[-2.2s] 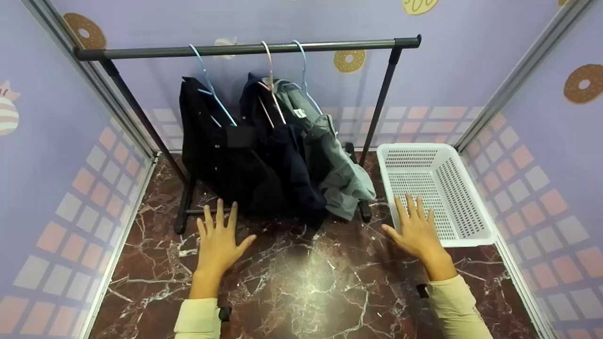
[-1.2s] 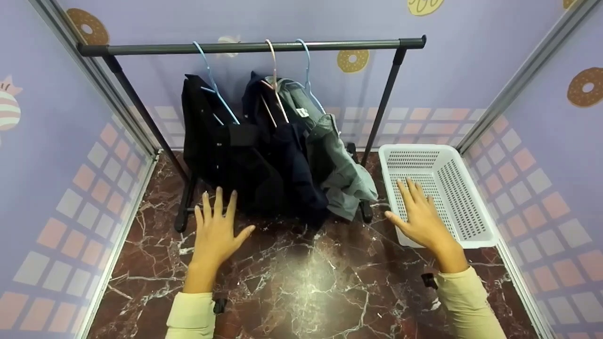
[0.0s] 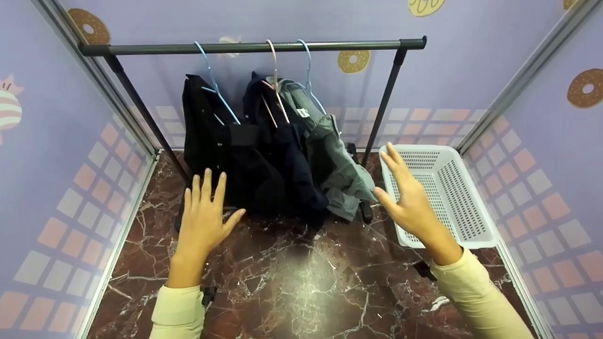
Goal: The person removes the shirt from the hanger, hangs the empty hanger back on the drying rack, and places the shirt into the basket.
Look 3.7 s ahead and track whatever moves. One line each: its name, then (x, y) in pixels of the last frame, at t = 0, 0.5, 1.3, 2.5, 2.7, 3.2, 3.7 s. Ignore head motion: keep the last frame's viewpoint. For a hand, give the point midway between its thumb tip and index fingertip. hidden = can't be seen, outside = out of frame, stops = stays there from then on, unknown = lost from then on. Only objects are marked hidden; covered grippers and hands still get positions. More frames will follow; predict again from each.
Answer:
light blue hanger: (217, 103) (217, 103) (217, 103) (215, 105) (215, 104) (218, 100) (234, 115)
right hand: (374, 167) (341, 160) (265, 134) (247, 137) (248, 139) (255, 138) (276, 149)

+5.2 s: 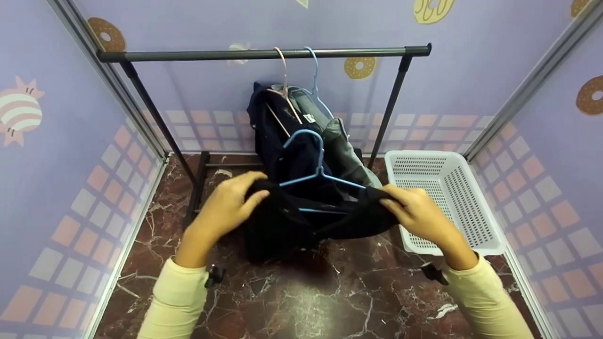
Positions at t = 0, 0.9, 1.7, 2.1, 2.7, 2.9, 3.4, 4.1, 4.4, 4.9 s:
light blue hanger: hidden (351, 205) (351, 206) (349, 206) (340, 206) (339, 207) (337, 205) (331, 203) (327, 202) (318, 198)

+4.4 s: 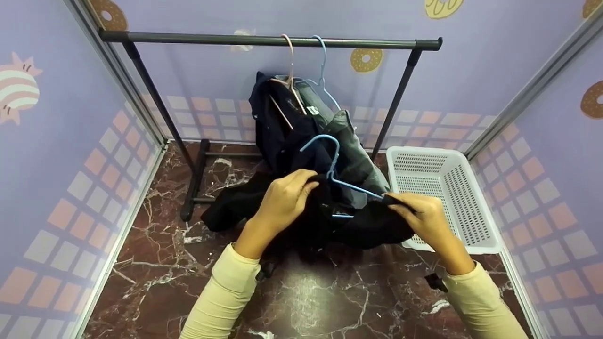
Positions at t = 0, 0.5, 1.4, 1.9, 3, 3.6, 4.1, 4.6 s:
black shirt: (308, 224) (309, 221) (308, 222) (308, 228) (308, 231) (306, 233) (301, 235) (301, 234)
light blue hanger: (329, 195) (320, 190) (323, 190) (327, 190) (335, 194) (350, 192) (377, 188) (404, 188)
left hand: (314, 176) (305, 172) (308, 171) (313, 172) (323, 175) (307, 178) (291, 175) (288, 175)
right hand: (383, 198) (396, 196) (395, 212) (394, 209) (370, 206) (383, 205) (410, 205) (440, 210)

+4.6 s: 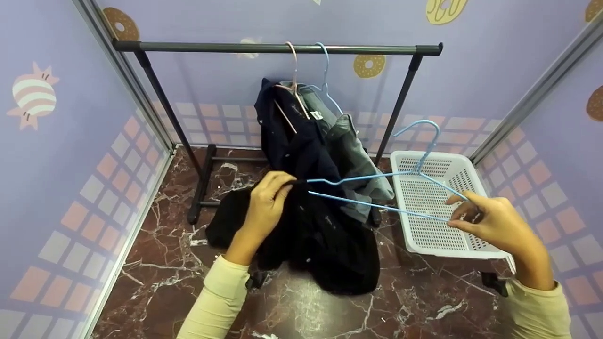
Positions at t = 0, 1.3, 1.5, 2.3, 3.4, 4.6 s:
light blue hanger: (407, 191) (388, 186) (381, 186) (368, 186) (357, 194) (325, 161)
left hand: (292, 178) (307, 221) (310, 226) (276, 207) (192, 72) (186, 44)
right hand: (443, 213) (420, 210) (412, 209) (401, 211) (393, 216) (364, 195)

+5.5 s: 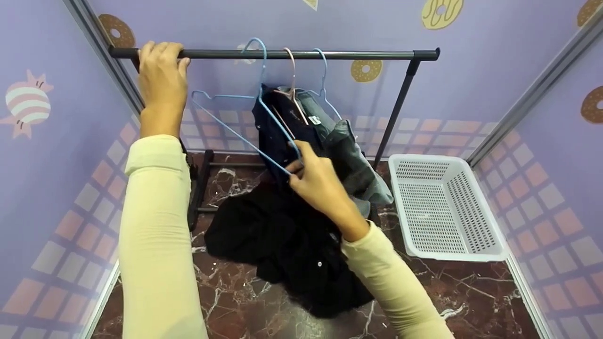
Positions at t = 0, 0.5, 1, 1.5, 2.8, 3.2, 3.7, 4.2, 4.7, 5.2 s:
light blue hanger: (252, 118) (232, 109) (226, 114) stops
left hand: (184, 50) (183, 50) (184, 50) (183, 48) (206, 75) (226, 115) (243, 162) (254, 192) (248, 203) (240, 203)
right hand: (289, 155) (267, 139) (261, 141) (262, 146) (290, 175) (336, 190) (365, 217) (363, 227) (353, 236) (354, 235)

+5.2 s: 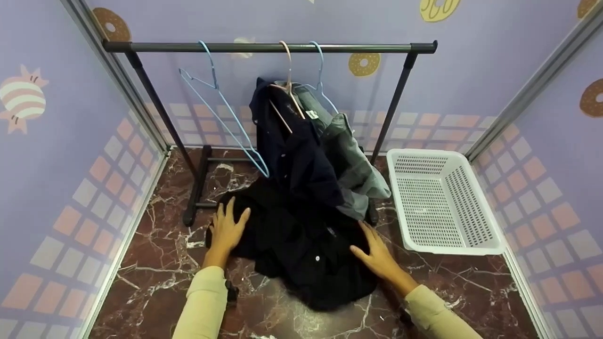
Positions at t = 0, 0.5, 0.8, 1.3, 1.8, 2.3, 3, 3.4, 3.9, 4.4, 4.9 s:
black shirt: (297, 245) (301, 245) (304, 246) (310, 247) (315, 249) (321, 253) (328, 258) (334, 258) (350, 256) (372, 251) (415, 230)
left hand: (238, 198) (251, 197) (260, 199) (280, 206) (297, 211) (306, 212) (317, 218) (325, 217) (340, 218) (363, 213) (408, 198)
right hand: (352, 230) (355, 227) (354, 228) (349, 228) (340, 227) (336, 223) (341, 220) (338, 222) (354, 225) (378, 222) (424, 208)

